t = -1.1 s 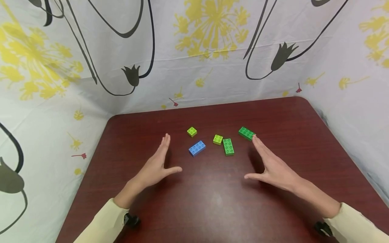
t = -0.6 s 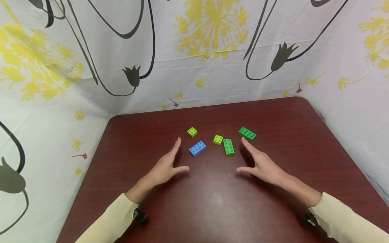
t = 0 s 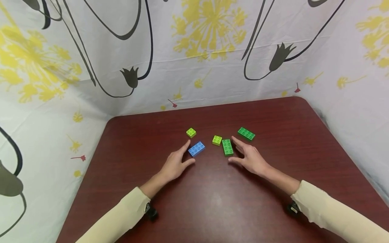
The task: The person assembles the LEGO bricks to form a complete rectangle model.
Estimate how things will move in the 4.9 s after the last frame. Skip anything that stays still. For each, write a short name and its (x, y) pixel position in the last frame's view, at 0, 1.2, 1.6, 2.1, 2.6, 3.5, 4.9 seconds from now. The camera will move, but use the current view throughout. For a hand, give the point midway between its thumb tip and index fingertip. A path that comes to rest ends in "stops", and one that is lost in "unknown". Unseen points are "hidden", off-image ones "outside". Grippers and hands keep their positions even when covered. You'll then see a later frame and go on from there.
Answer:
blue 2x4 LEGO brick: (196, 148) (197, 148) (196, 149) (198, 153) (201, 158) (205, 165) (206, 166)
bright green 2x4 LEGO brick: (227, 147) (228, 145) (230, 146) (230, 150) (225, 159) (223, 165) (223, 165)
left hand: (196, 150) (199, 149) (198, 149) (198, 151) (200, 157) (204, 164) (205, 166)
right hand: (234, 148) (233, 144) (236, 145) (238, 150) (233, 158) (230, 163) (230, 164)

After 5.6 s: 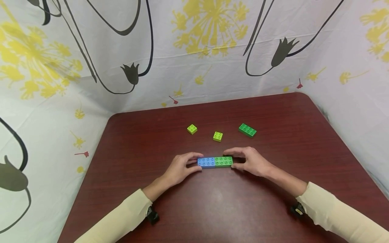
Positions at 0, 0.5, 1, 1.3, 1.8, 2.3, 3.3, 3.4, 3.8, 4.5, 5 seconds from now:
dark green 2x4 LEGO brick: (247, 130) (247, 130) (247, 130) (247, 130) (247, 130) (247, 130) (240, 133) (238, 134) (230, 138) (218, 152) (215, 158)
right hand: (231, 160) (241, 139) (252, 126) (253, 128) (252, 130) (254, 130) (246, 133) (244, 134) (236, 139) (224, 152) (221, 158)

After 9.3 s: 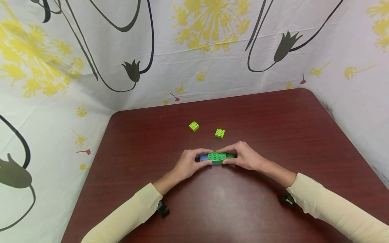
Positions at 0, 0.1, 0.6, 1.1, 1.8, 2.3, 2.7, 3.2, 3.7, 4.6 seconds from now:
lime 2x2 LEGO brick: (194, 126) (194, 126) (194, 126) (194, 126) (194, 126) (194, 126) (195, 126) (195, 127) (199, 135) (204, 155)
left hand: (216, 157) (216, 157) (217, 158) (210, 144) (197, 124) (198, 124) (198, 124) (199, 126) (202, 134) (207, 154)

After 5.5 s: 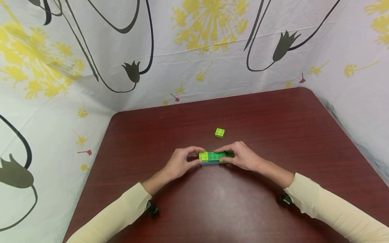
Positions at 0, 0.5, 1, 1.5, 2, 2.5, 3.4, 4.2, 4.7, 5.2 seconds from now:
right hand: (220, 157) (221, 157) (221, 157) (220, 157) (220, 157) (220, 157) (219, 153) (223, 133) stops

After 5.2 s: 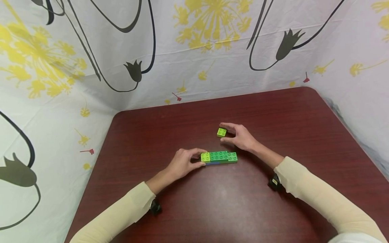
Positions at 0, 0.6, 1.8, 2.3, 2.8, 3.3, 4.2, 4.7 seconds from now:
lime 2x2 LEGO brick: (222, 132) (222, 132) (223, 135) (228, 140) (232, 145) (233, 152) (233, 155) (233, 155)
right hand: (225, 132) (225, 133) (227, 134) (231, 139) (235, 145) (235, 152) (235, 155) (235, 155)

